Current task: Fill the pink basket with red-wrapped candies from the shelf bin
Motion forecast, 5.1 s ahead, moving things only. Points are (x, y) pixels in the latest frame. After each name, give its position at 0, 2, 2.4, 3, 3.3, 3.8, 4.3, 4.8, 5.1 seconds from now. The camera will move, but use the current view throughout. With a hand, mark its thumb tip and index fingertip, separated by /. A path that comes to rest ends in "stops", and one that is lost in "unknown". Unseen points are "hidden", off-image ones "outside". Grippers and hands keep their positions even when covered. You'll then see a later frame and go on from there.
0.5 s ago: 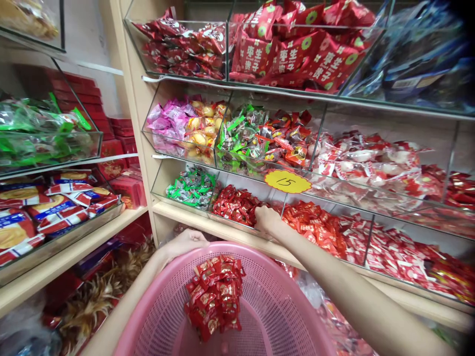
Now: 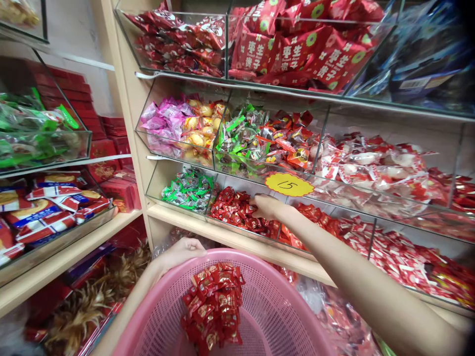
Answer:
pink plastic basket: (224, 314) (225, 322) (227, 322) (224, 323) (224, 323) (226, 325) stops
handful of red-wrapped candies: hidden (252, 202) (221, 253) (215, 258) (227, 255) (232, 260) (213, 278) (218, 262) hidden
left hand: (208, 253)/(205, 256) (208, 250)/(203, 258) (209, 243)/(203, 257) (208, 243)/(202, 257) (209, 242)/(206, 256) (210, 242)/(205, 257) (210, 243)/(205, 257) (205, 235)/(206, 257) (205, 236)/(206, 257)
right hand: (255, 216)/(252, 210) (247, 208)/(247, 202) (226, 259)/(223, 250) (220, 270)/(219, 261) (229, 267)/(229, 257) (233, 273)/(233, 265) (222, 311)/(218, 297) (221, 271)/(219, 262) (241, 275)/(238, 266)

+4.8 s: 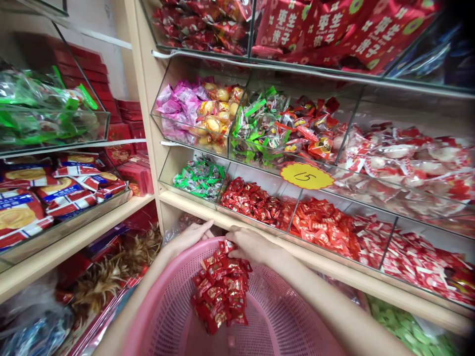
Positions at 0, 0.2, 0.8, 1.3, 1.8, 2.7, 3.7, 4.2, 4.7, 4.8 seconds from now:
pink plastic basket: (232, 308) (234, 308) (234, 311) (233, 312) (234, 312) (234, 313) (231, 294) (230, 302) (230, 298) (231, 296)
red-wrapped candy: hidden (247, 251) (259, 296) (257, 300) (256, 300) (253, 300) (258, 302) stops
right hand: (230, 256)/(228, 248) (248, 262)/(246, 253) (268, 313)/(258, 302) (260, 299)/(255, 294) unknown

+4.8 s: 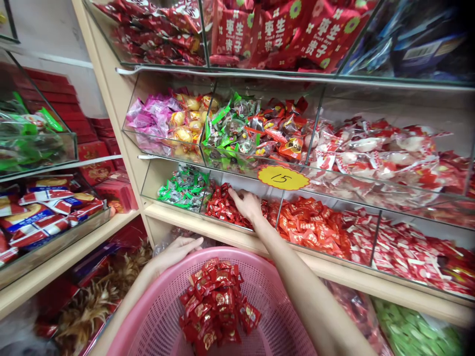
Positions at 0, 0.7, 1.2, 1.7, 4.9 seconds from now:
right hand: (229, 189)/(234, 201) (234, 185)/(232, 200) (230, 193)/(229, 196) (228, 204)/(230, 206) (258, 308)/(258, 302)

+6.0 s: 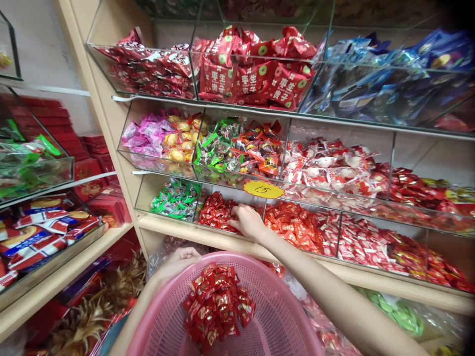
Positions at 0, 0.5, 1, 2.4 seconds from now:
small bunch of red-wrapped candies: hidden (233, 217) (245, 269) hidden
right hand: (231, 221)/(234, 217) (232, 220)/(235, 216) (247, 270)/(249, 271) (239, 222)/(236, 221)

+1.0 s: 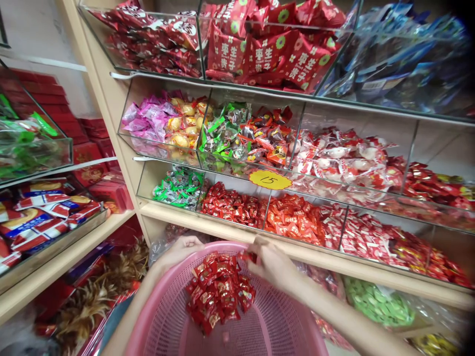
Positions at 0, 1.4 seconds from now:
right hand: (249, 259)/(250, 260) (242, 212)/(239, 212)

